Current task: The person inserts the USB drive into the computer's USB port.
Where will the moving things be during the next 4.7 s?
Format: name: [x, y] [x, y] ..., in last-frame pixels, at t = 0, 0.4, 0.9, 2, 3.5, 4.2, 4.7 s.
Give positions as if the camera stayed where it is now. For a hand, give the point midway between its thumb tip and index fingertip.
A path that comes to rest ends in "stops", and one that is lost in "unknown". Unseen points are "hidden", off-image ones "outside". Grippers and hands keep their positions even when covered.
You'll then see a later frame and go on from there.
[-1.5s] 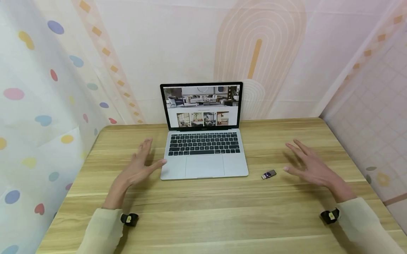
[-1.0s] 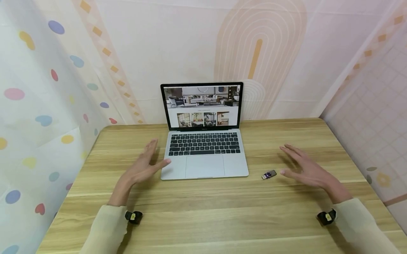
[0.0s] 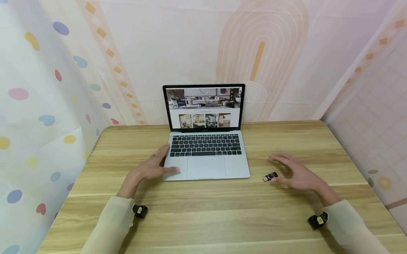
small purple and silver USB drive: [270, 176] [270, 176] [270, 176] [270, 173] [269, 166] [266, 163] [264, 161]
right hand: [260, 167] [258, 169] [257, 174] [257, 175] [255, 167] [253, 164] [252, 162]

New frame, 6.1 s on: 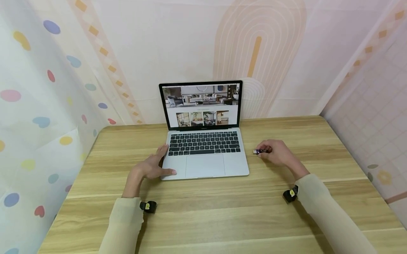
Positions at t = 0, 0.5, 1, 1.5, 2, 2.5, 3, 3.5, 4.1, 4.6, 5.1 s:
small purple and silver USB drive: [260, 151] [258, 148] [257, 146] [255, 144] [254, 143] [253, 141] [251, 139] [250, 138] stops
right hand: [248, 153] [246, 150] [245, 148] [244, 145] [242, 144] [241, 142] [240, 140] [239, 139] [237, 137] stops

